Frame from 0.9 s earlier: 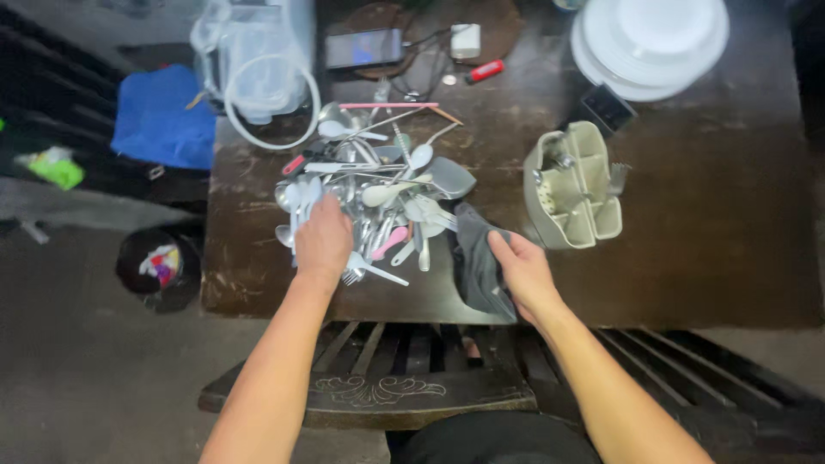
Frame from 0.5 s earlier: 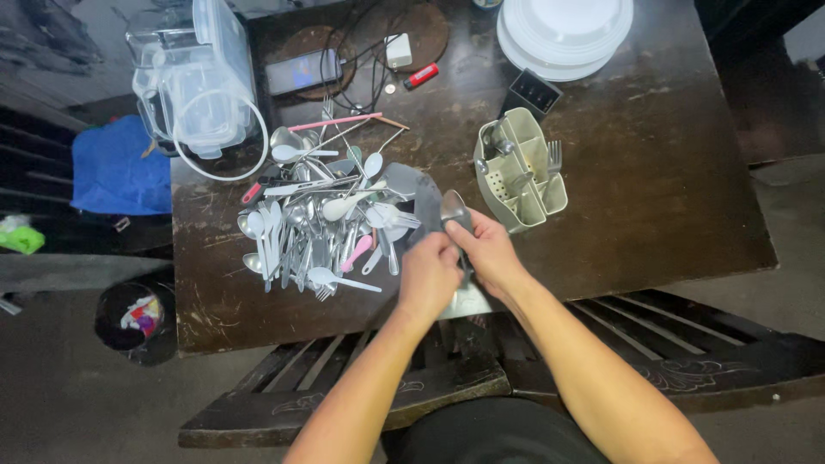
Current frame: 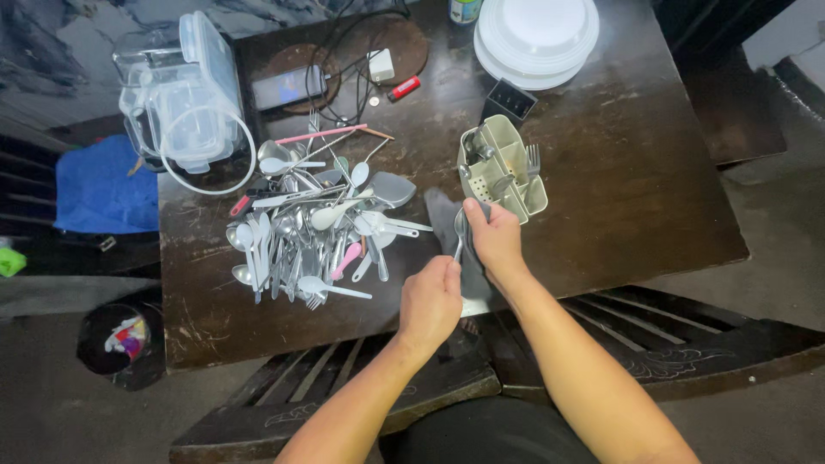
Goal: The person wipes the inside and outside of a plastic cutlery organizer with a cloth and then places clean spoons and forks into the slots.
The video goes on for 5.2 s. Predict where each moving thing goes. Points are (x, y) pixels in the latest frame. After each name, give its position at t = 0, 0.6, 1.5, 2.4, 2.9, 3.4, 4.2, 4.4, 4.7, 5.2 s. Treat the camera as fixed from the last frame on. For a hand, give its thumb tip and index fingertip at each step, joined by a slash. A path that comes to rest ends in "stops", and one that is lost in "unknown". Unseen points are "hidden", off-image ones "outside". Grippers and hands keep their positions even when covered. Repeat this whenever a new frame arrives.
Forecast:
dark gray cloth: (462, 247) (428, 240) (430, 279) (445, 262) (433, 254) (446, 231) (440, 226) (431, 235) (459, 268) (413, 263)
metal spoon: (460, 240) (444, 222) hidden hidden hidden hidden hidden hidden hidden hidden
metal fork: hidden hidden hidden hidden hidden hidden (421, 235) (446, 248) (456, 274) (438, 254)
left hand: (456, 263)/(455, 266) (438, 253)/(431, 257) (502, 109)/(497, 100) (329, 221)/(331, 217) (307, 243)/(307, 242) (307, 237)/(302, 242) (428, 250)/(433, 253) (450, 273)/(453, 285) (456, 289)/(459, 292) (430, 279)/(431, 279)
right hand: (467, 203)/(463, 219) (438, 229)/(430, 237) (430, 255)/(435, 252) (470, 227)/(458, 231) (449, 242)/(445, 228) (459, 262)/(456, 241) (455, 235)/(440, 221) (449, 237)/(443, 225) (462, 224)/(470, 233) (431, 258)/(426, 265)

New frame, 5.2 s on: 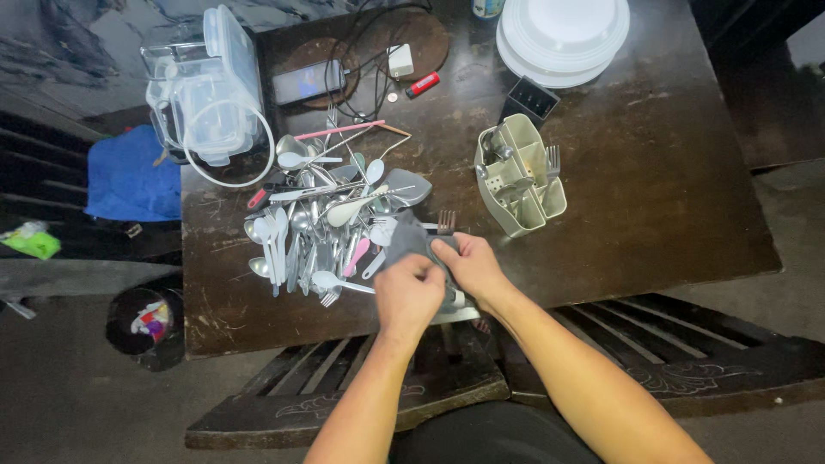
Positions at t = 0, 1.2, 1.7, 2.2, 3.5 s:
dark gray cloth: (415, 247) (445, 301) (428, 269) (423, 267) (401, 255)
metal fork: (445, 235) (513, 180) stops
left hand: (433, 263)/(433, 263) (491, 184)/(487, 159) (319, 234)/(325, 230) (340, 248)/(333, 248) (428, 271)/(423, 276)
right hand: (434, 243)/(428, 250) (435, 265)/(447, 257) (434, 256)/(431, 252) (434, 254)/(429, 247) (426, 246)/(419, 251)

